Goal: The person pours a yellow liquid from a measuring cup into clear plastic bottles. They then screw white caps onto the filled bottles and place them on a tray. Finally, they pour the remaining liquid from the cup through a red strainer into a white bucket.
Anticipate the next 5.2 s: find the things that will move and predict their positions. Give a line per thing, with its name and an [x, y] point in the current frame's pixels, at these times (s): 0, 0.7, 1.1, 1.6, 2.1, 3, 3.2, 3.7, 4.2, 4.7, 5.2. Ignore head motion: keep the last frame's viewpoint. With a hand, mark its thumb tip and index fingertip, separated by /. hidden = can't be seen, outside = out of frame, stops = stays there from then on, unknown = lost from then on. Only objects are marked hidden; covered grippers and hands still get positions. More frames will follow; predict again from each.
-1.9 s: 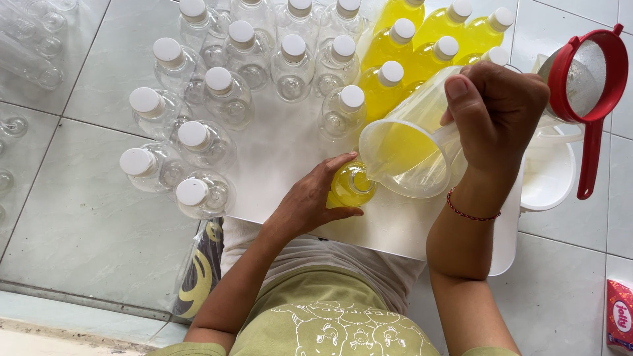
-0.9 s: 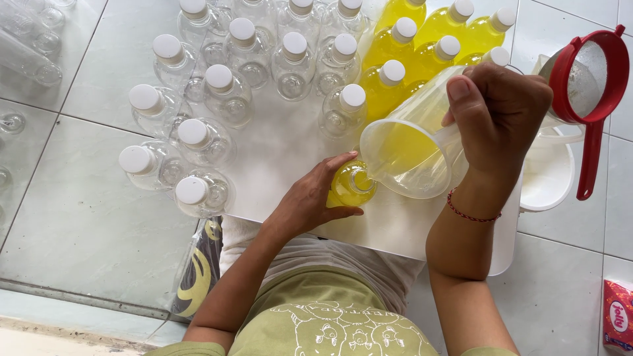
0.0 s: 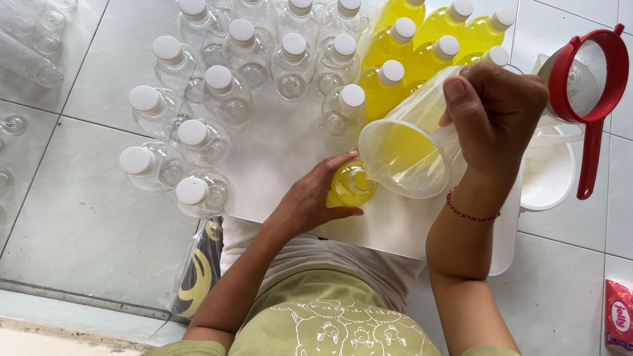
right hand: [454, 80]/[451, 100] [453, 81]/[448, 102] [452, 82]/[450, 105] [452, 83]/[450, 104] [452, 85]/[449, 102] [447, 86]/[448, 109] [450, 85]/[446, 104] [447, 86]/[445, 109] [446, 88]/[447, 107] [446, 89]/[447, 112] [442, 90]/[445, 114]

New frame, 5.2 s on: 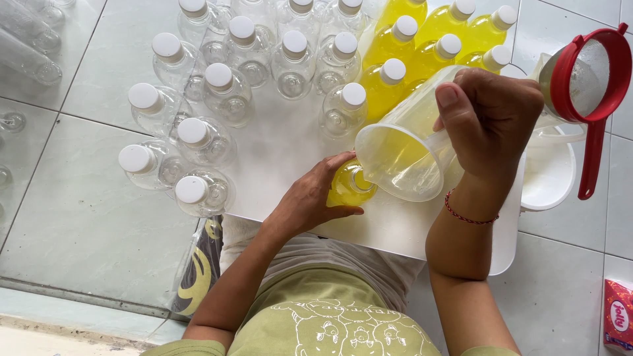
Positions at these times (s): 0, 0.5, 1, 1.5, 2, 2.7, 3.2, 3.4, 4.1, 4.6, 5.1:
right hand: [444, 89]/[447, 113] [443, 89]/[444, 113] [441, 89]/[444, 116] [443, 90]/[446, 120] [442, 91]/[446, 121] [441, 91]/[444, 118] [440, 91]/[442, 119] [441, 92]/[449, 125] [442, 93]/[450, 130] stops

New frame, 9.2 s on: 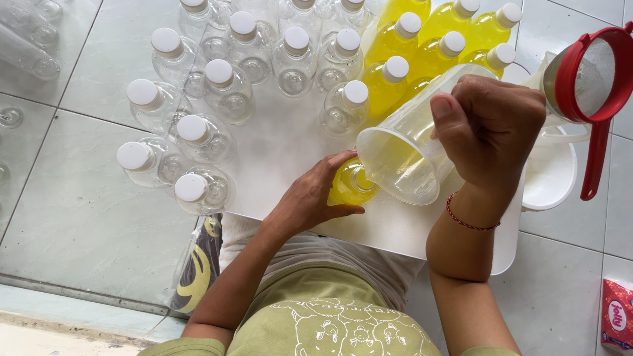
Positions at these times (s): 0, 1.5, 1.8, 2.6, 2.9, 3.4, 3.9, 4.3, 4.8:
right hand: [437, 98]/[450, 133] [434, 101]/[449, 133] [434, 101]/[449, 133] [428, 101]/[448, 133] [429, 101]/[449, 134] [426, 107]/[449, 139] stops

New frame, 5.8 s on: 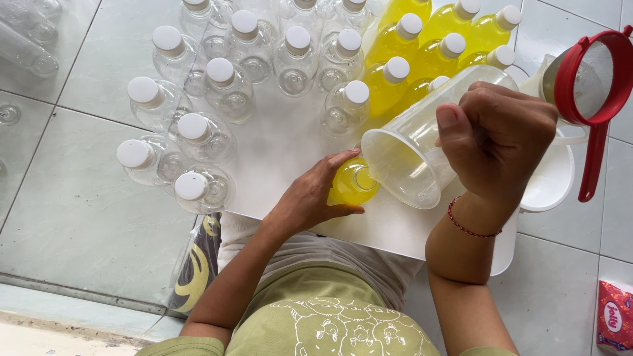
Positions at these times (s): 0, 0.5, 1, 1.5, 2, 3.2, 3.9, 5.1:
clear plastic measuring cup: [435, 138] [442, 138] [453, 138] [502, 132] [459, 189] stops
white bottle cap: hidden hidden [363, 151] [363, 151] [363, 151] [363, 151] hidden [354, 170]
left hand: [360, 210]/[354, 155] [359, 209]/[355, 153] [357, 210]/[354, 154] [357, 210]/[352, 154] [357, 211]/[355, 155] [354, 208]/[348, 151] [353, 204]/[341, 148] [352, 201]/[343, 149]
right hand: [441, 107]/[460, 143] [457, 101]/[472, 139] [566, 61]/[548, 90] outside/[609, 103] [544, 174]/[520, 186] [406, 219]/[410, 193] [359, 172]/[358, 134] [348, 185]/[359, 174]

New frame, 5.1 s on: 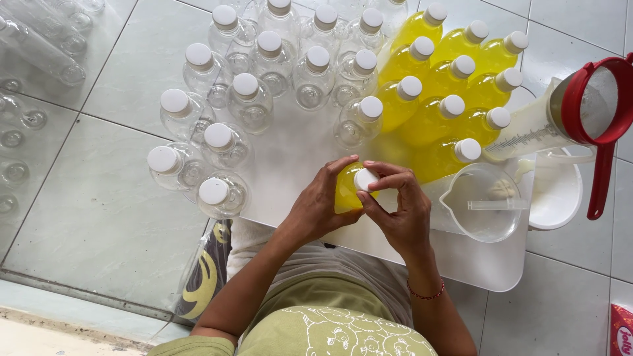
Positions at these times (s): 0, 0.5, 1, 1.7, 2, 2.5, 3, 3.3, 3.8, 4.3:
white bottle cap: [366, 180] [367, 180] [367, 180] [365, 180] [366, 180] [366, 178] [361, 181] [360, 180] [357, 189] [353, 189]
left hand: [362, 210]/[355, 160] [362, 210]/[355, 160] [363, 212]/[355, 159] [363, 210]/[353, 158] [363, 213]/[353, 159] [369, 206]/[349, 159] [367, 211]/[352, 157] [373, 209]/[348, 160] [360, 224]/[358, 161] [355, 222]/[355, 167]
right hand: [360, 194]/[371, 184] [354, 191]/[372, 183] [352, 192]/[376, 161] [349, 191]/[375, 161] [354, 195]/[353, 161] [350, 187]/[357, 161] [345, 195]/[345, 166] [344, 191]/[351, 165] [345, 205]/[343, 172] [338, 204]/[345, 173]

